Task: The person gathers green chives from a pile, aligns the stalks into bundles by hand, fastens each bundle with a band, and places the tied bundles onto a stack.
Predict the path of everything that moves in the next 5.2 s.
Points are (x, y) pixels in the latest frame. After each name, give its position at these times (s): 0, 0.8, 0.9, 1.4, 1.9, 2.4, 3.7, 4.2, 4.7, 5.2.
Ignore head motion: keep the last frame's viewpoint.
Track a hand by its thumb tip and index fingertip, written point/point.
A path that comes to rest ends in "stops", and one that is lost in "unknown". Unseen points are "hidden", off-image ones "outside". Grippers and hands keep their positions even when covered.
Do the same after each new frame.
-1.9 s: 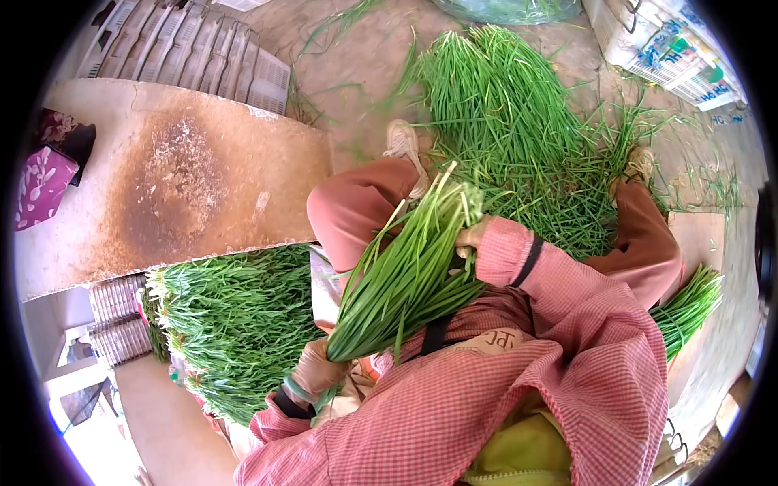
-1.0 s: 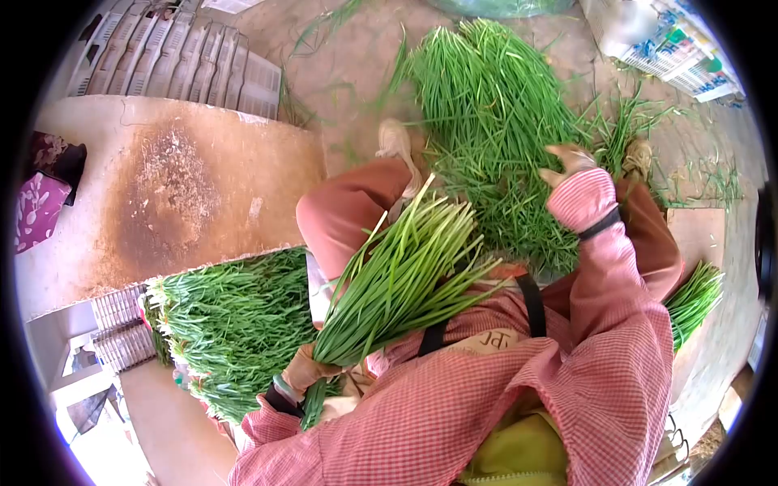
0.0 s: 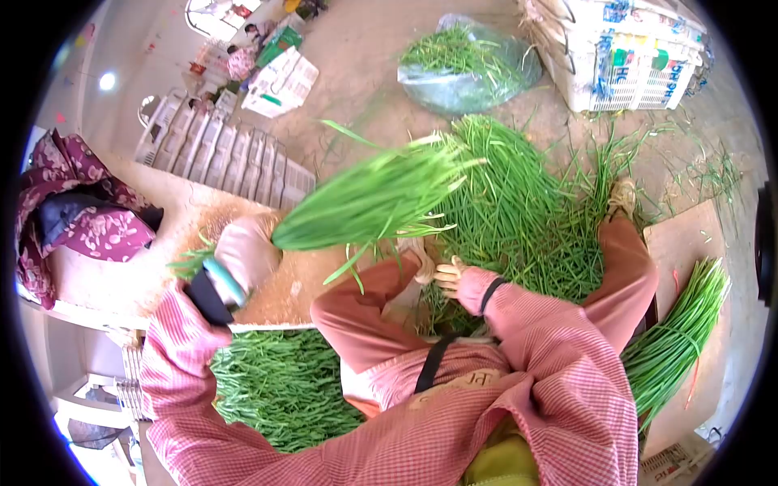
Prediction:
bunch of green chives: (362, 202) (430, 323) (427, 324) (423, 323) (453, 317) (432, 321) (419, 316) (423, 319) (440, 324) (438, 309)
left hand: (284, 248)/(300, 229) (381, 391)/(381, 369) (381, 390)/(381, 367) (382, 392)/(379, 371) (419, 368)/(445, 335) (419, 366)/(436, 348) (428, 375)/(436, 345) (424, 383)/(437, 352) (413, 389)/(441, 352) (410, 323)/(431, 301)
right hand: (454, 259)/(437, 271) (376, 276)/(358, 287) (377, 274)/(360, 286) (398, 270)/(379, 281) (428, 235)/(404, 251) (469, 265)/(474, 260) (445, 285)/(445, 264) (439, 282)/(445, 282) (486, 244)/(458, 255) (452, 227)/(415, 243)

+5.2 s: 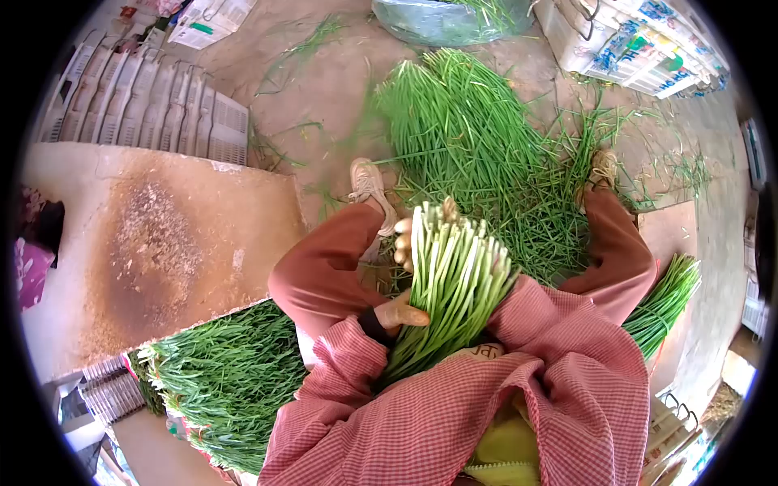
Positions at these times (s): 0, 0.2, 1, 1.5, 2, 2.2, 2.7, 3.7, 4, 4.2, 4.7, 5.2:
bunch of green chives: (447, 295) (451, 295) (447, 340) (430, 325) (168, 246) (308, 251) (346, 253) (342, 301) (211, 244) (180, 240) (449, 276) (655, 325)
left hand: (421, 321)/(430, 279) (423, 320)/(457, 294) (482, 319)/(482, 272) (484, 257)/(497, 232) (170, 400)/(70, 390) (441, 335)/(440, 328) (444, 333)/(442, 327) (267, 318)/(231, 256) (202, 310)/(220, 229) (155, 301)/(155, 260) (377, 279)/(396, 193) unknown
right hand: (466, 191)/(416, 210) (565, 146)/(505, 143) (475, 282)/(470, 223) (460, 222)/(455, 131) (516, 257)/(514, 246) (512, 275)/(506, 261) (395, 302)/(354, 267) (354, 363)/(326, 257) (227, 289)/(176, 217) (187, 308)/(125, 251) (408, 323)/(423, 204) (656, 346)/(649, 312)

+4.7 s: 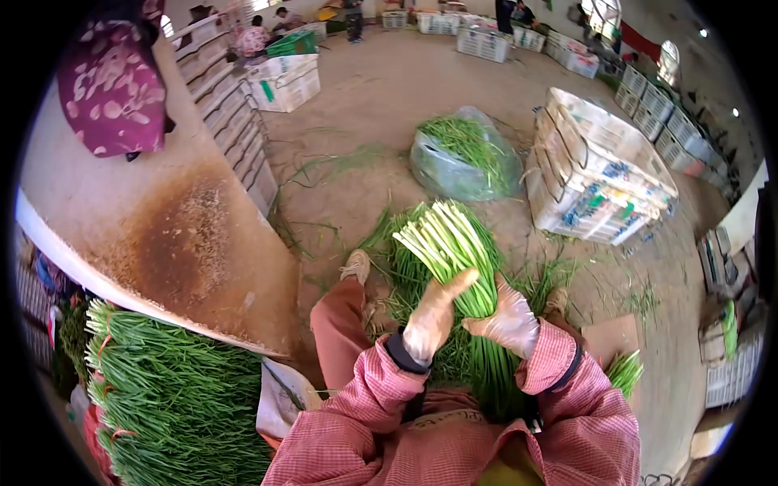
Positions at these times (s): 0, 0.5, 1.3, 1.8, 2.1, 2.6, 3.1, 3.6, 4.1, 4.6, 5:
bunch of green chives: (478, 298) (598, 363) (605, 402) (631, 368) stops
bunch of green chives: hidden hidden hidden hidden hidden (430, 228) (435, 225) (446, 228) (450, 236) (485, 251) (454, 253)
left hand: (462, 276)/(463, 253) (691, 343)/(686, 306) (639, 323)/(631, 309) (469, 280)/(464, 274) (422, 242)/(410, 238) (419, 218)/(408, 206) (429, 214)/(424, 211) (432, 220)/(430, 201) (447, 213)/(451, 212) (402, 197)/(398, 194) (384, 216)/(382, 216)
right hand: (457, 317)/(464, 268) (598, 366)/(588, 350) (618, 388)/(636, 394) (635, 344)/(658, 333) (526, 243)/(527, 232) (430, 215)/(440, 209) (433, 215)/(443, 207) (445, 213)/(448, 208) (449, 215)/(452, 213) (487, 234)/(484, 231) (453, 226)/(451, 226)

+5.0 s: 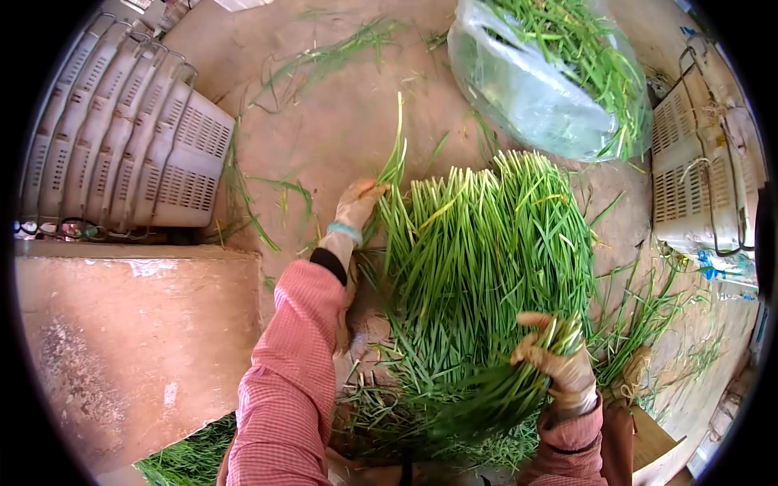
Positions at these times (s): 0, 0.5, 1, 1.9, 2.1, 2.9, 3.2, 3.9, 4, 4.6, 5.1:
bunch of green chives: (508, 386) (570, 479) hidden hidden hidden outside outside outside outside outside outside
left hand: (383, 191)/(382, 186) (465, 378)/(481, 362) outside unknown
right hand: (526, 356)/(525, 319) outside/(631, 466) unknown

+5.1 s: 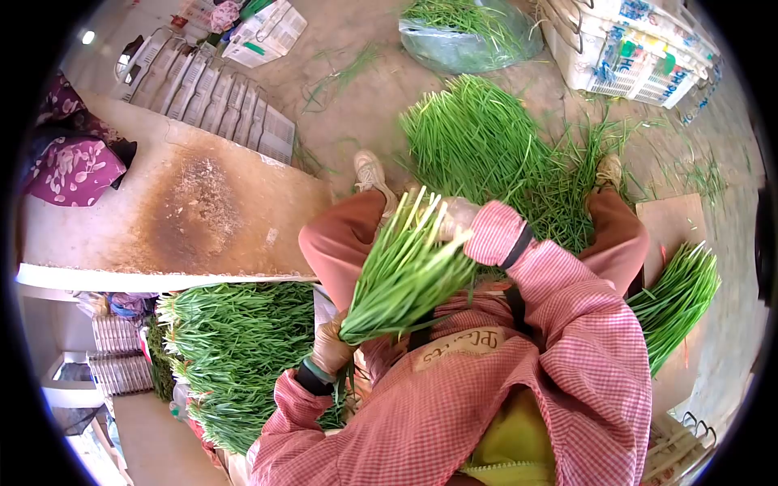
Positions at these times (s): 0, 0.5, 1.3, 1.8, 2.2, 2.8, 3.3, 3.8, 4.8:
bunch of green chives: (395, 277) (384, 264) (403, 263) (396, 259) (391, 234) (450, 273) (425, 264) (436, 268) (429, 273)
left hand: (370, 332)/(369, 311) (368, 337)/(367, 322) (377, 341)/(380, 321) (367, 335)/(370, 315) (344, 300)/(344, 261) (427, 332)/(450, 294) (436, 318)/(435, 299) (437, 313)/(436, 289) (416, 302)/(435, 288)
right hand: (435, 235)/(435, 218) (501, 198)/(496, 201) (583, 167)/(573, 167) (526, 162)/(517, 167) (469, 216)/(451, 210) (453, 189)/(423, 211) (517, 212)/(515, 217) (453, 217)/(451, 212) (486, 243)/(503, 193)

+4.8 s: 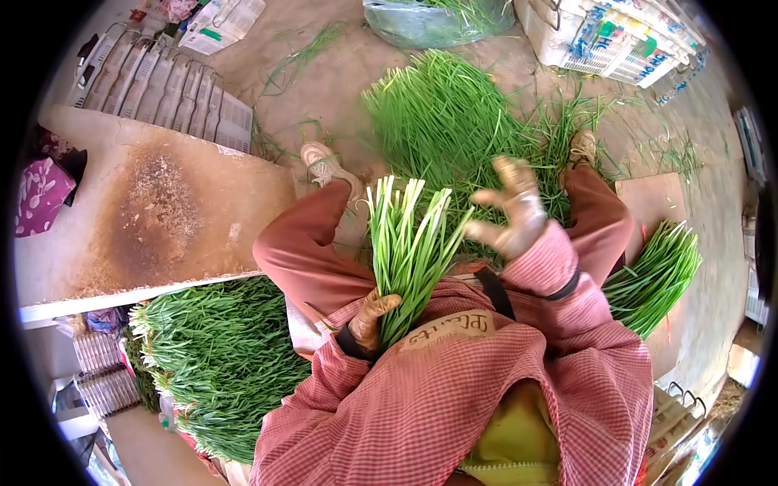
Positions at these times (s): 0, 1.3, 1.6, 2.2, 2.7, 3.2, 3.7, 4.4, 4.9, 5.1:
bunch of green chives: (407, 265) (404, 258) (415, 260) (413, 262) (386, 317) (330, 198) (263, 134) (314, 177) (314, 167) (367, 213)
left hand: (396, 298)/(414, 279) (420, 278)/(431, 253) (434, 275)/(437, 244) (419, 282)/(443, 256) (425, 286)/(443, 269) (248, 63)/(257, 39) (152, 60)/(152, 54) (267, 67)/(253, 48) (415, 254)/(426, 247) (423, 283)/(420, 283)
right hand: (469, 231)/(485, 176) (500, 126)/(497, 131) (430, 210)/(428, 187) (552, 111)/(544, 91) (384, 241)/(371, 223) (382, 254)/(372, 217) (360, 224)/(354, 200) (341, 162)/(337, 165) (501, 216)/(504, 190) (491, 225)/(492, 210)

